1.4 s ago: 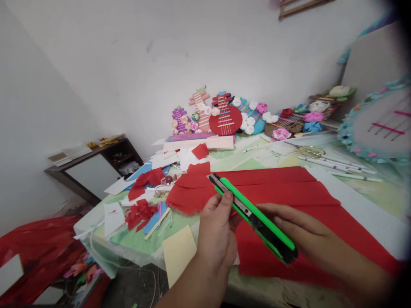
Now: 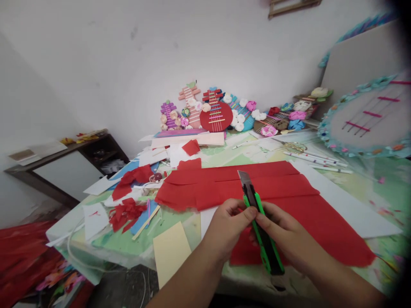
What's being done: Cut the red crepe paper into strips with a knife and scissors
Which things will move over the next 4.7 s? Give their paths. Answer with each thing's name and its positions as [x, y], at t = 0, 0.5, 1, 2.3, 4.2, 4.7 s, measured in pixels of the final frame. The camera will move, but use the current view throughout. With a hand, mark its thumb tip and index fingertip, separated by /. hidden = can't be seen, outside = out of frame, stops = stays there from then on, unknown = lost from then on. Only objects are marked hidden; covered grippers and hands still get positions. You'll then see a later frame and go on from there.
green utility knife: [261, 224] [260, 212] [248, 206] [243, 209] [244, 202] [246, 191]
large red crepe paper sheet: [273, 197] [261, 197] [261, 189] [255, 190] hidden [257, 210]
left hand: [254, 206]/[253, 211] [208, 187]/[205, 184] [216, 193]/[215, 184] [209, 183]/[207, 179] unknown
right hand: [254, 211]/[246, 209] [244, 211]/[237, 190] [242, 209]/[234, 202] [242, 213]/[229, 207] [244, 208]/[246, 207] [244, 195]/[245, 195]

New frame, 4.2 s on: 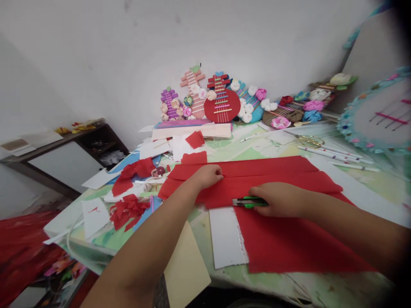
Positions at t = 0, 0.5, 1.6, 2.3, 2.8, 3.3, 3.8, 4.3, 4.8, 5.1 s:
green utility knife: [258, 202] [260, 189] [265, 196] [260, 197] [255, 206] [236, 202] [236, 201] [236, 201] [239, 176] [242, 175]
large red crepe paper sheet: hidden [272, 210] [278, 219] [274, 216] [273, 197] [271, 183] [271, 183] [272, 183] [267, 206] [267, 205]
right hand: [258, 208]/[260, 206] [259, 194]/[258, 194] [263, 201]/[262, 201] [261, 202]/[261, 204] [257, 210]/[256, 208] [240, 202]/[240, 201] [240, 202]/[242, 203] [241, 203]/[242, 204] [235, 187]/[240, 184] [239, 185]/[244, 184]

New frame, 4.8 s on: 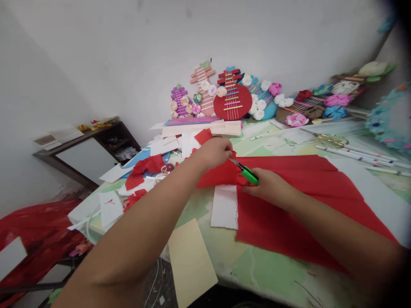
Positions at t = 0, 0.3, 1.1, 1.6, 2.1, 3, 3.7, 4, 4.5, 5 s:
green utility knife: [249, 175] [252, 175] [250, 168] [249, 161] [250, 154] [267, 168] [267, 197] [261, 195] [258, 196] [289, 196]
large red crepe paper sheet: [279, 210] [280, 208] [279, 207] [275, 208] [274, 206] [281, 207] [287, 182] [287, 182] [286, 181] hidden
white cardboard cutting pad: [225, 207] [225, 207] [225, 207] [233, 198] [230, 195] [233, 203] [237, 221] stops
left hand: [234, 153]/[230, 153] [230, 156]/[227, 154] [230, 161]/[227, 158] [242, 212]/[238, 205] [241, 211]/[242, 202] [242, 220]/[242, 219] [234, 193]/[234, 188] [235, 195]/[234, 190] [236, 198]/[240, 191] unknown
right hand: [245, 187]/[250, 184] [249, 185]/[254, 184] [235, 171]/[241, 166] [236, 163]/[242, 158] [238, 156]/[244, 153] [261, 179]/[269, 177] [267, 201]/[272, 205] [262, 200]/[268, 203] [259, 198]/[266, 202] [281, 202]/[285, 204]

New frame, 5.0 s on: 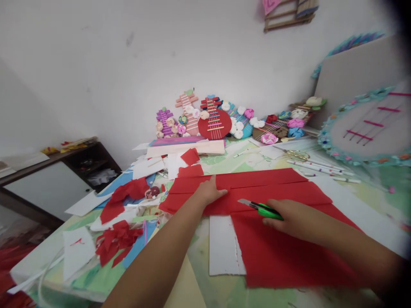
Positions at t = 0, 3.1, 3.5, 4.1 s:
green utility knife: [268, 212] [263, 193] stops
gold-handled scissors: [294, 155] hidden [271, 204] [247, 221]
large red crepe paper sheet: hidden [252, 204] [257, 211] [260, 203]

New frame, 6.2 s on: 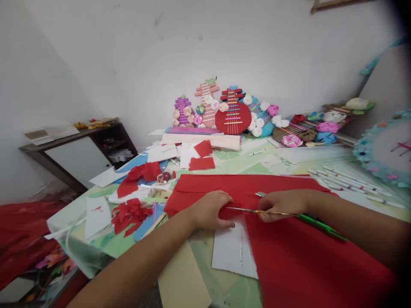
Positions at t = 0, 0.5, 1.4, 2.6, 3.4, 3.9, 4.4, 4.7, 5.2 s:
gold-handled scissors: [259, 211] [260, 215] [261, 221] stops
large red crepe paper sheet: [273, 229] [274, 226] [269, 215] [264, 210] stops
left hand: [235, 228]/[236, 202] [238, 222]/[240, 199] [235, 198]/[234, 191] [234, 189]/[232, 185] stops

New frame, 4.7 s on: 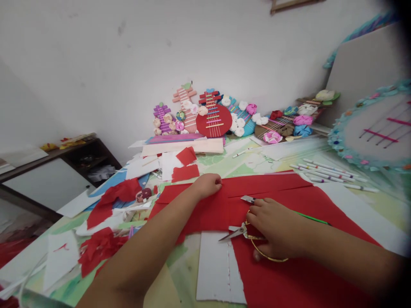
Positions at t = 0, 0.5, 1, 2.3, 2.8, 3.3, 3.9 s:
gold-handled scissors: [246, 230] [246, 233] [243, 235] [247, 216] [248, 214] [256, 215] [252, 217]
large red crepe paper sheet: [249, 211] [250, 212] [248, 215] [255, 232] stops
left hand: [222, 188]/[221, 184] [226, 195]/[226, 188] [223, 217]/[228, 203] [215, 227]/[215, 216] [213, 221]/[213, 221] [212, 218]/[213, 221] [211, 218]/[212, 215]
right hand: [255, 255]/[257, 233] [255, 259]/[258, 236] [250, 262]/[254, 238] [245, 221]/[254, 225] [248, 221]/[258, 224] [254, 224]/[267, 228] [248, 224]/[262, 231]

